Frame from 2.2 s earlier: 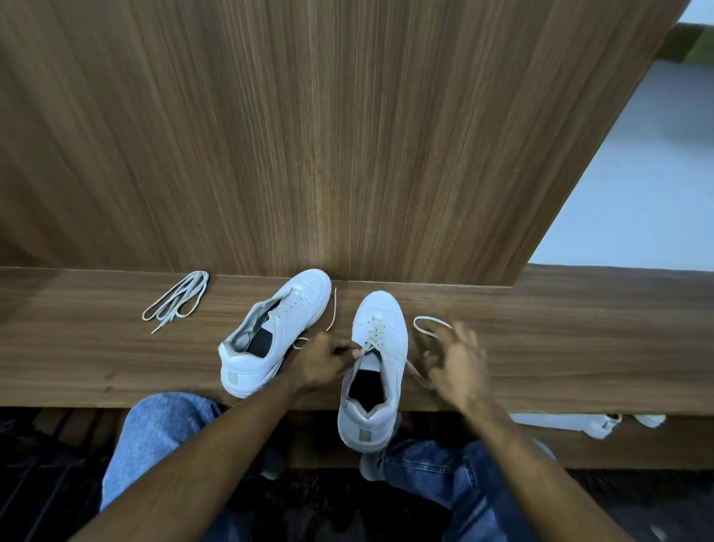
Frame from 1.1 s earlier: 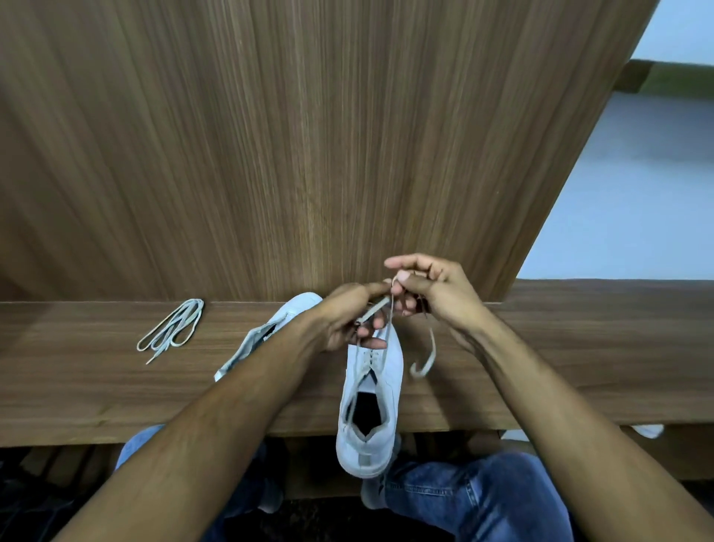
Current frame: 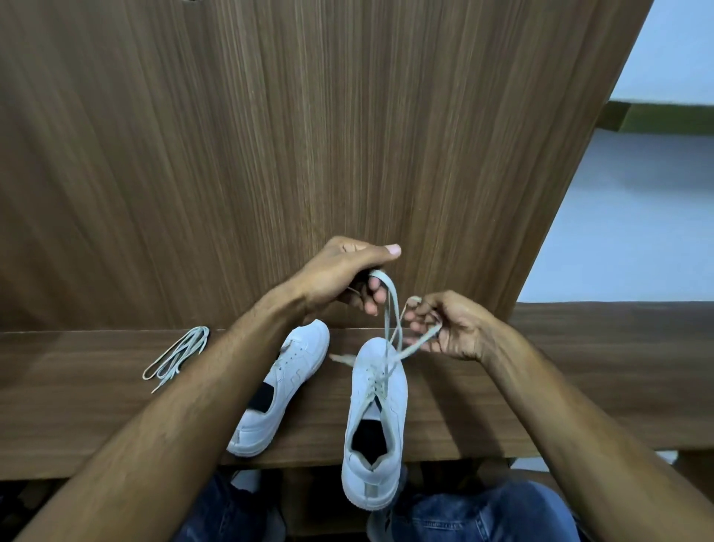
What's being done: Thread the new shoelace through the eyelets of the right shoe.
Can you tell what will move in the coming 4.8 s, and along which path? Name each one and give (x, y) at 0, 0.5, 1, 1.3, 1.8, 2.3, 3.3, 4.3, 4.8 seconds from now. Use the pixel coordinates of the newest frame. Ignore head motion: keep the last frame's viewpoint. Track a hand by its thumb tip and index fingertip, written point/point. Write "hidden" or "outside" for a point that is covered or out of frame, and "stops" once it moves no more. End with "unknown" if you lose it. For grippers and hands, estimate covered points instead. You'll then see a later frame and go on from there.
white shoelace of the right sneaker: (393, 333) (389, 287) (400, 329) (401, 329) (395, 327) (377, 367) (379, 381) (386, 366) (381, 380)
left hand: (399, 248)/(380, 284) (380, 175)/(387, 187) (379, 331)/(381, 317) (381, 295)/(379, 300) (386, 309)/(391, 320) (287, 329)/(284, 323) (331, 372)/(328, 376) (369, 327)/(363, 307) (334, 351)/(320, 336)
right hand: (415, 314)/(406, 307) (386, 292)/(371, 297) (407, 301)/(399, 317) (409, 303)/(415, 322) (395, 296)/(397, 321) (484, 346)/(493, 344) (431, 390)/(422, 388) (413, 317)/(411, 326) (433, 340)/(432, 349)

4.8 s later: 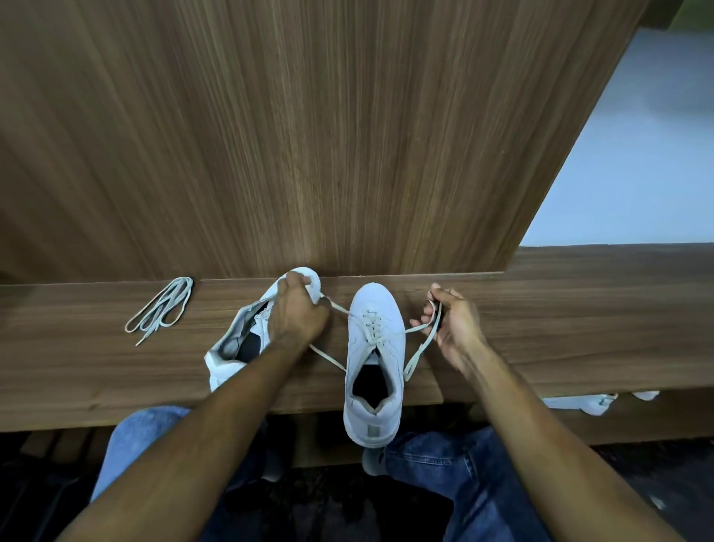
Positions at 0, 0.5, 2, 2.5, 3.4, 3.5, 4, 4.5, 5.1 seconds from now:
white shoelace of the right sneaker: (374, 330) (375, 330) (396, 310) (386, 328) (389, 336) (383, 329) stops
left hand: (323, 301)/(308, 286) (339, 321)/(335, 329) (415, 335)/(411, 321) (381, 309)/(394, 331) (380, 312)/(387, 330) (381, 311)/(387, 329) (373, 306)/(386, 318) (383, 309)/(371, 327) (370, 331)/(374, 332)
right hand: (429, 288)/(427, 298) (433, 292)/(433, 300) (406, 260)/(402, 263) (406, 322)/(396, 317) (400, 331)/(400, 319) (379, 333)/(382, 315) (401, 337)/(386, 321) (376, 334)/(375, 346) (381, 330)/(377, 335)

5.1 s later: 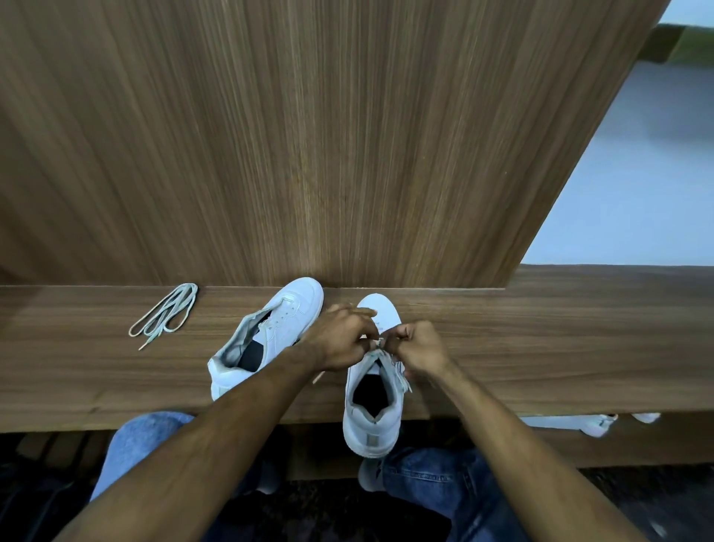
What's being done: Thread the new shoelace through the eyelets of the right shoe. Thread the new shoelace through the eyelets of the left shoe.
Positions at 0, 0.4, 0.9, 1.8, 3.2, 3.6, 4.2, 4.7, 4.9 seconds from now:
white left sneaker: (266, 338) (266, 338) (266, 338) (266, 338) (323, 362) (306, 347) (303, 344) (305, 364) (307, 364)
white shoelace of the right sneaker: (379, 343) (377, 343) (378, 345) (376, 350) (428, 325) stops
white shoelace of the left sneaker: (165, 313) (165, 313) (165, 313) (165, 313) (165, 313) (174, 298) (238, 311) (263, 349) (264, 357)
left hand: (372, 343)/(376, 343) (369, 333)/(370, 337) (375, 349)/(374, 341) (347, 343)/(334, 354) (264, 334)/(264, 338) (196, 312)/(176, 299) (236, 328)/(237, 326) (256, 368)/(256, 362) (259, 378)/(258, 369)
right hand: (383, 342)/(379, 346) (382, 346)/(376, 351) (383, 349)/(381, 349) (412, 360)/(409, 344) (311, 361)/(337, 322) (303, 357)/(311, 320) (304, 354)/(310, 323) (304, 382)/(307, 341) (305, 379)/(306, 340)

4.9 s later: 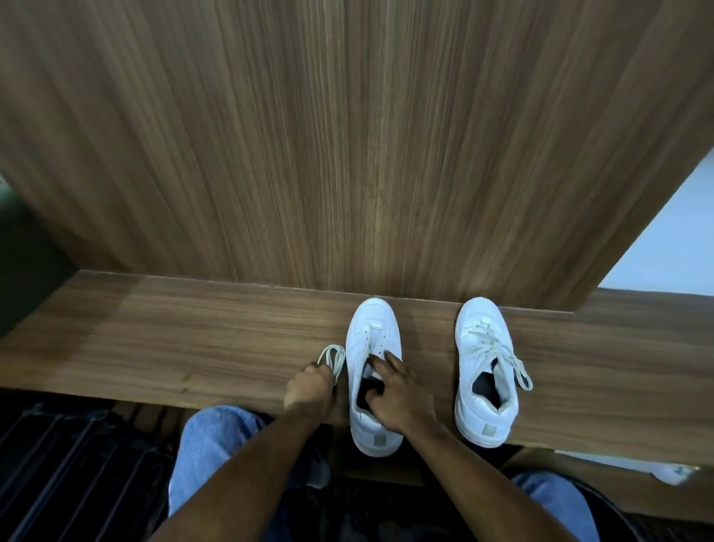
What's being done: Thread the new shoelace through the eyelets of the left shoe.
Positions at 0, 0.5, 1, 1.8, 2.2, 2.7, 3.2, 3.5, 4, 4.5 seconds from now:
white shoelace of the left sneaker: (331, 362) (332, 364) (407, 313) (439, 313) (439, 323) (436, 329) (438, 324) (434, 329) (431, 347) (434, 328)
left hand: (324, 381)/(322, 372) (324, 387)/(332, 386) (398, 319)/(400, 326) (399, 277)/(398, 284) (405, 285)/(404, 291) (420, 295)/(422, 301) (391, 300)/(389, 309) (396, 311)/(390, 322) (404, 331)/(401, 340) (371, 364)/(378, 341)
right hand: (369, 388)/(370, 350) (371, 388)/(369, 351) (413, 306)/(413, 302) (479, 293)/(474, 284) (467, 284)/(458, 288) (423, 301)/(425, 309) (456, 317)/(459, 294) (443, 314)/(434, 318) (412, 337)/(402, 327) (410, 355)/(407, 362)

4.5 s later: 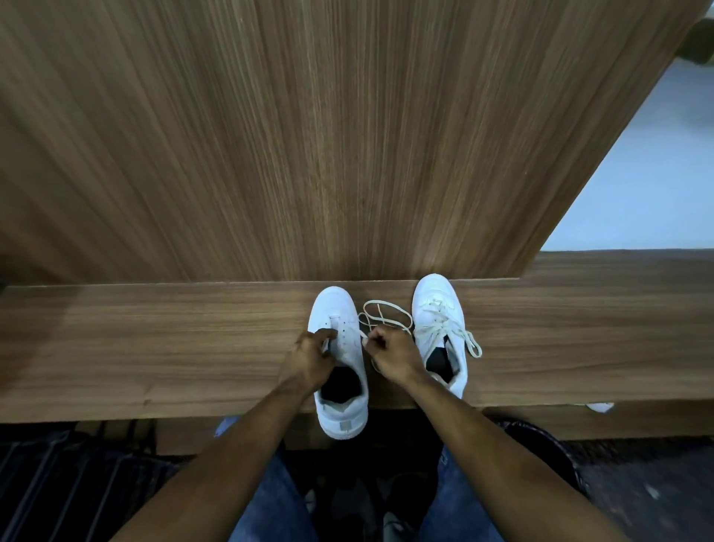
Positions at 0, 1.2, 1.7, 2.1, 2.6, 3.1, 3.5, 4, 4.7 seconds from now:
white left sneaker: (338, 362) (343, 388) (342, 388) (344, 387) (341, 388) (341, 388) (341, 389) (341, 387) (336, 385)
left hand: (331, 355)/(336, 331) (342, 354)/(347, 344) (338, 348)/(342, 342) (334, 348)/(335, 352) (332, 354)/(330, 358) (323, 355)/(332, 352) (323, 353)/(328, 355) (310, 344)/(317, 348) (313, 349)/(313, 332)
right hand: (367, 343)/(364, 349) (364, 343)/(362, 344) (359, 347)/(351, 345) (347, 348)/(339, 337) (345, 348)/(344, 346) (340, 349)/(343, 348) (342, 349)/(343, 352) (336, 354)/(343, 341) (333, 358)/(344, 339)

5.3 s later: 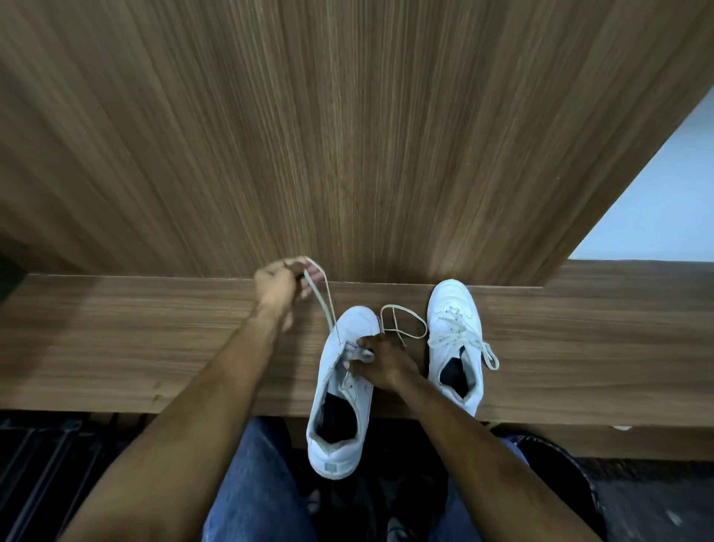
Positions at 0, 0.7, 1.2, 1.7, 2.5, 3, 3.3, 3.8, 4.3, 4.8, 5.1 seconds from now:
white shoelace of the left sneaker: (332, 313) (334, 318) (328, 296) (325, 304) (356, 258) (353, 250) (347, 264) (370, 308) (346, 317) stops
left hand: (303, 267)/(310, 263) (330, 348)/(332, 344) (310, 258)/(318, 264) (308, 248)/(307, 263) (355, 151)/(362, 174) (327, 219)/(321, 202) (397, 306)/(396, 321) (332, 324)/(324, 345) (339, 342)/(335, 354) (350, 347)/(344, 353) (330, 358)/(332, 366)
right hand: (344, 364)/(355, 349) (345, 370)/(359, 344) (371, 363)/(358, 341) (371, 347)/(377, 348) (360, 170)/(359, 163) (372, 194)/(376, 180) (376, 223)/(375, 205) (429, 279)/(422, 265) (390, 337)/(386, 343) (358, 349)/(344, 347) (358, 357)/(352, 363)

